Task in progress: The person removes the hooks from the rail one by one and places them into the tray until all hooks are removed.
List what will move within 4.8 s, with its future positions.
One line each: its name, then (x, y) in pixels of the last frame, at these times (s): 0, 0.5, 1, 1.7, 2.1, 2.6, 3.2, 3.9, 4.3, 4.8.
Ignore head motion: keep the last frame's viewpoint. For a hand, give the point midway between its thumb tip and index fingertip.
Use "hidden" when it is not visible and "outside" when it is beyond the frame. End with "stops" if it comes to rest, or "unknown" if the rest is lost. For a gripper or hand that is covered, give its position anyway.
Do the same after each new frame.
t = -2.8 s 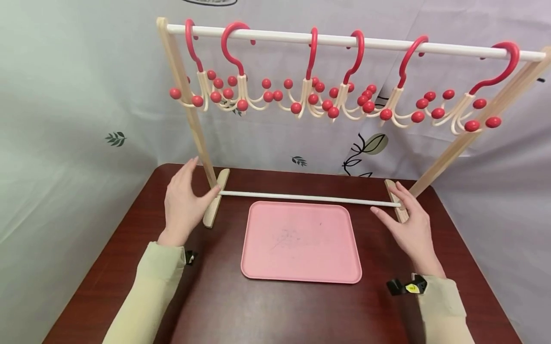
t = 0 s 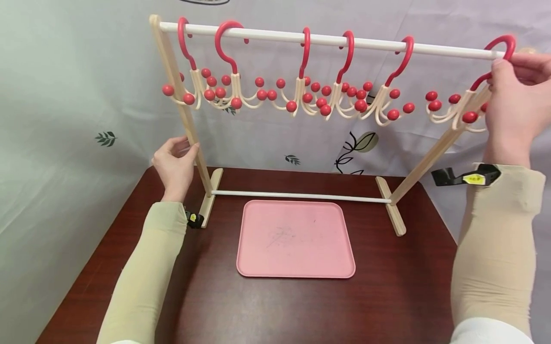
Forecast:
red and cream multi-prong hook: (467, 97) (464, 107) (461, 118) (357, 201) (314, 209) (277, 212) (265, 215) stops

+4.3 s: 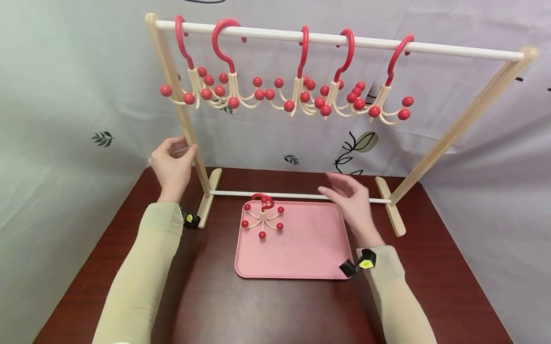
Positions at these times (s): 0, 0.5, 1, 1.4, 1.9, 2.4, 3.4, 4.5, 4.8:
red and cream multi-prong hook: (384, 94) (384, 94) (384, 94) (384, 94) (384, 94) (383, 93) (387, 91) (417, 90) (408, 108)
right hand: (322, 182) (359, 163) (393, 129) (409, 86) (397, 61) (388, 51) (404, 53) (449, 53) (440, 76)

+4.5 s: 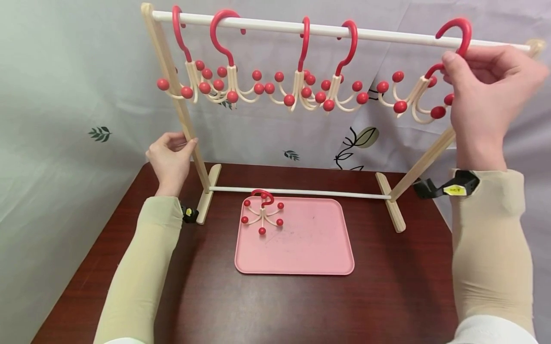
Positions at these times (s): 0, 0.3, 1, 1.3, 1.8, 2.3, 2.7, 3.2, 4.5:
red and cream multi-prong hook: (420, 86) (411, 105) (373, 151) (359, 162) (333, 181) (309, 203) (300, 212) (294, 213) (292, 213)
right hand: (456, 47) (445, 71) (396, 128) (380, 142) (346, 165) (317, 188) (306, 198) (298, 201) (301, 200)

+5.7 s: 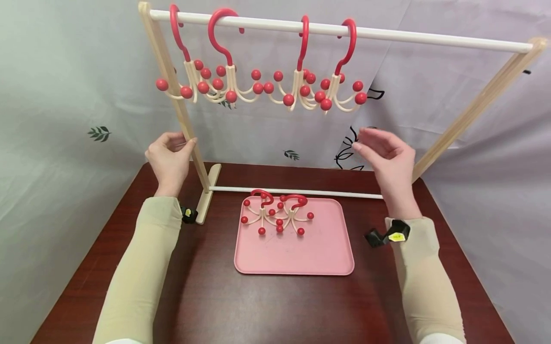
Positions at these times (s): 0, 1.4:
right hand: (358, 137) (349, 39)

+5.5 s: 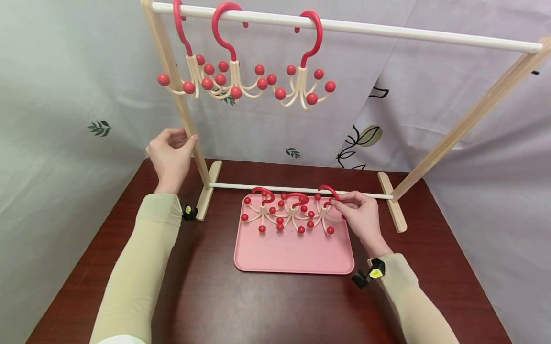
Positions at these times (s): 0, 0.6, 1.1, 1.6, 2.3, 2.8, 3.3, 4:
right hand: (332, 200) (332, 202) (340, 183) (345, 148) (327, 74) (312, 46) (310, 37) (323, 29)

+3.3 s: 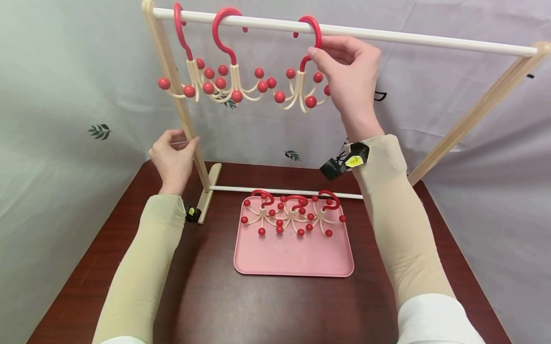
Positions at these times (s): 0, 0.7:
red and cream multi-prong hook: (300, 78) (309, 72)
right hand: (309, 41) (322, 34)

